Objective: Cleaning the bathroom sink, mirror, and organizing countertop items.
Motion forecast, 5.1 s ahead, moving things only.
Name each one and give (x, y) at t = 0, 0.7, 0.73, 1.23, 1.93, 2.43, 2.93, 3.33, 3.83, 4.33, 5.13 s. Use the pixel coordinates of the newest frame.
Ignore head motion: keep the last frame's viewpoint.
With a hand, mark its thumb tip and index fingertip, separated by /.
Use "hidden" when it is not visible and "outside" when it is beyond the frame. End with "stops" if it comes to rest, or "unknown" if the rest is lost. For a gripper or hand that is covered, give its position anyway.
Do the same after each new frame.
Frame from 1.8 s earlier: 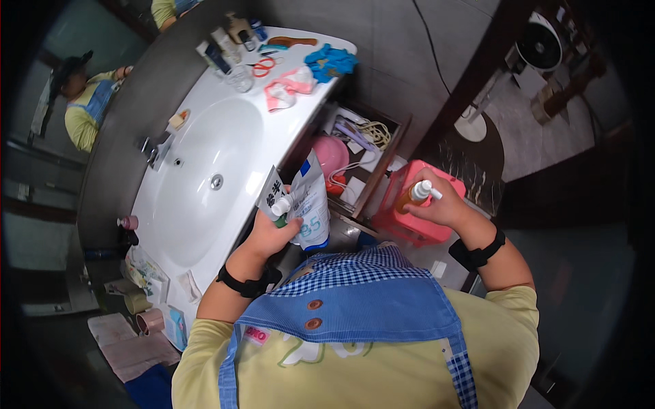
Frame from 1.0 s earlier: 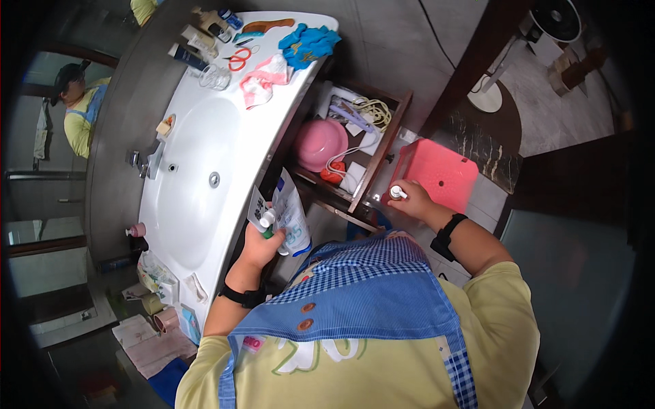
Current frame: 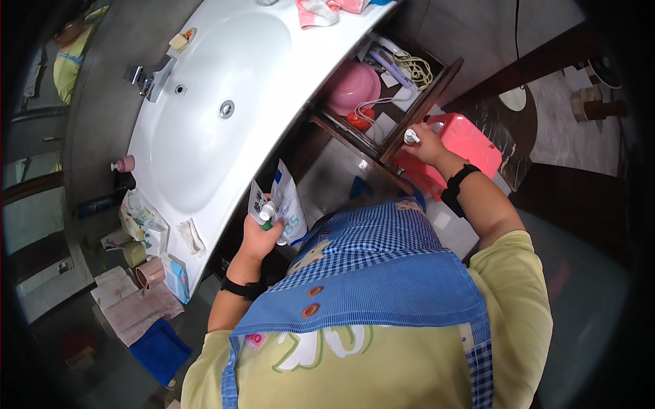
amber bottle with white pump: (410, 138) (483, 160) (485, 159) (473, 137) (468, 133) (468, 127) stops
white and blue spouted refill pouch: (289, 207) (375, 188) (381, 189) (380, 217) (404, 197) (437, 191) (486, 200) (487, 163) (482, 152) (480, 148) (489, 145)
white and green tube with black lettering: (259, 206) (343, 187) (348, 186) (349, 224) (380, 205) (420, 191) (473, 192) (431, 183) (390, 203) (388, 199) (420, 187)
left hand: (280, 220)/(273, 197) (374, 211)/(364, 181) (378, 210)/(369, 180) (379, 236)/(366, 209) (402, 221)/(395, 192) (432, 211)/(433, 185) (469, 211)/(477, 191) (437, 202)/(443, 179) (400, 226)/(402, 198) (401, 219)/(393, 192) (423, 205)/(425, 184)
right hand: (405, 148)/(407, 131) (460, 164)/(466, 156) (463, 161)/(468, 154) (460, 139)/(463, 130) (456, 140)/(461, 125) (466, 160)/(470, 149) (485, 205)/(483, 198) (492, 170)/(492, 167) (483, 160)/(483, 158) (485, 160)/(484, 154) (495, 164)/(504, 152)

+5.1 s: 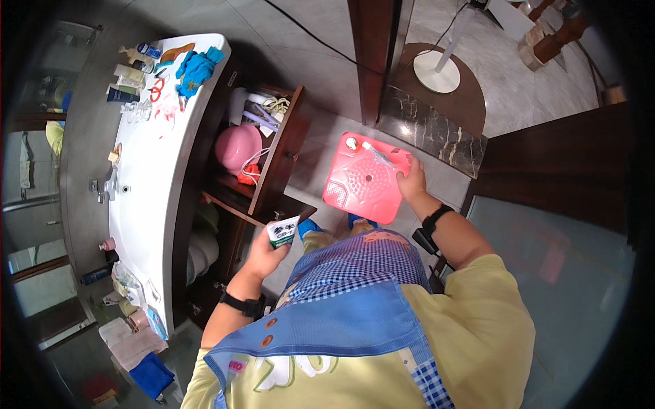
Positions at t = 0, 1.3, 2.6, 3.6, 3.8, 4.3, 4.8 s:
white and green tube with black lettering: (281, 232) (415, 184) (403, 181) stops
left hand: (286, 247)/(284, 228) (288, 257)/(291, 244) (279, 262)/(282, 252) (171, 295)/(167, 289) (165, 300)/(162, 294) (162, 309)/(159, 305) (153, 291)/(151, 287)
right hand: (397, 173)/(406, 155) (421, 188)/(423, 184) (418, 183)/(422, 172) (198, 152)/(190, 149) (167, 157)/(160, 150) (116, 105)/(113, 95) (123, 77)/(124, 65)

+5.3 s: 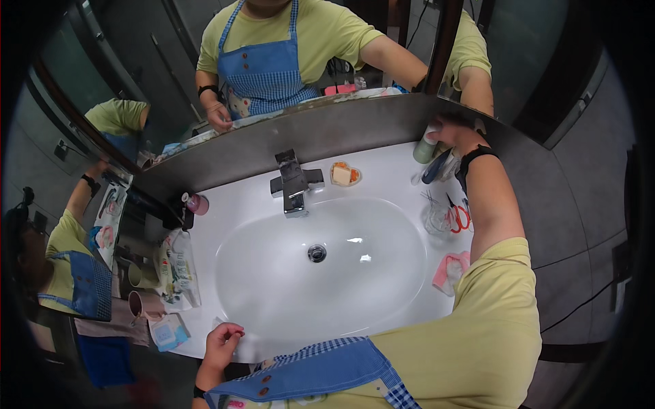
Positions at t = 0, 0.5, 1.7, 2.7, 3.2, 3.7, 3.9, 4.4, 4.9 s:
green bottle with white cap: (426, 146) (426, 146) (319, 372) outside (436, 391) (435, 371) (436, 368) (437, 370) (442, 375)
right hand: (430, 137)/(433, 119) (432, 139)/(435, 128) (326, 392)/(318, 377) outside (433, 394)/(443, 388) (433, 373)/(441, 367) (434, 371)/(443, 365) (435, 372)/(444, 366) (441, 385)/(450, 380)

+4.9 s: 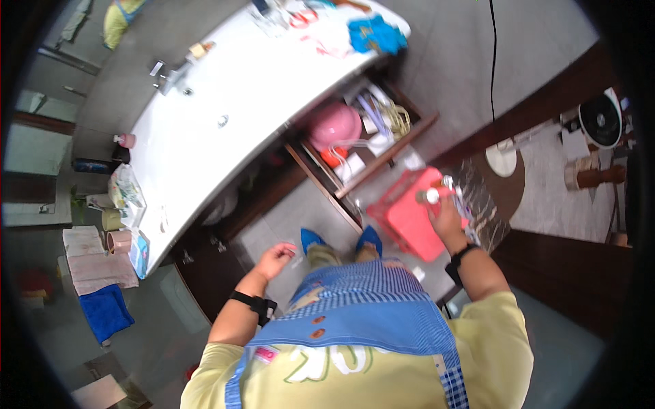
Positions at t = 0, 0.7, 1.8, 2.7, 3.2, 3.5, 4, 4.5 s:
pale yellow bottle with white cap: outside outside outside outside outside outside outside (179, 62)
left hand: (289, 256)/(294, 249) (199, 205)/(202, 202) (151, 169)/(150, 167) (158, 183)/(157, 181) (160, 179)/(159, 177) unknown
right hand: (430, 210)/(438, 201) (314, 127)/(317, 120) outside outside outside outside outside (183, 54)/(170, 54)

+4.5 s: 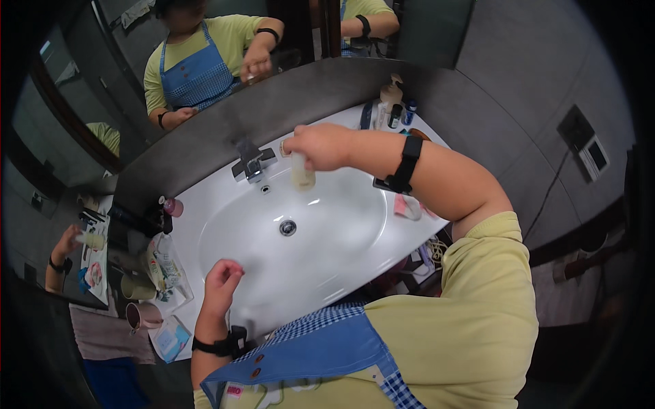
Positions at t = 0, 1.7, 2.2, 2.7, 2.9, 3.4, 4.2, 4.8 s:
pale yellow bottle with white cap: (301, 170) (478, 374) (462, 332) (458, 324) stops
left hand: (236, 273)/(236, 270) (436, 365)/(448, 349) (340, 392)/(340, 384) (311, 406)/(309, 399) (310, 406)/(309, 398) (318, 387)/(318, 381) (273, 327)/(273, 326) (243, 324)/(242, 323)
right hand: (311, 164)/(292, 154) (464, 376)/(476, 364) (450, 333)/(461, 325) (447, 323)/(458, 316) (447, 322)/(458, 316) (445, 338)/(454, 330) (417, 327)/(417, 325) (415, 171)/(417, 168)

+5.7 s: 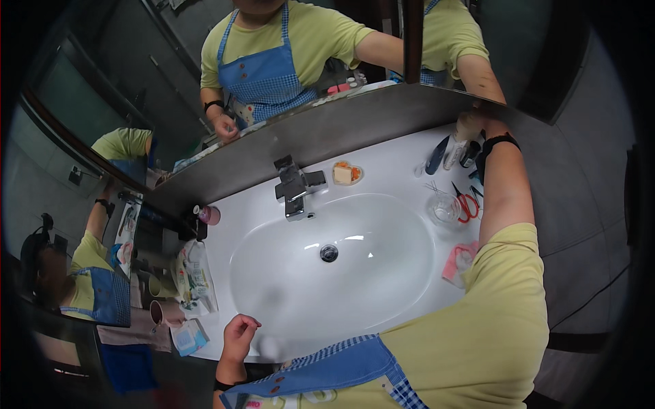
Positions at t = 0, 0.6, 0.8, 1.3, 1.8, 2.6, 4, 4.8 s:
cream pump bottle: (469, 125) (450, 120) (431, 120) (358, 197) (319, 375) outside outside outside
left hand: (255, 325)/(254, 326) (259, 324)/(259, 325) (258, 323)/(259, 324) (270, 321)/(269, 317) (315, 397)/(323, 335) outside/(417, 405) outside (447, 401)/(446, 396)
right hand: (467, 113)/(469, 105) (446, 107)/(444, 100) (431, 105)/(427, 98) (366, 182)/(360, 170) (307, 380)/(306, 366) outside outside outside/(467, 408)

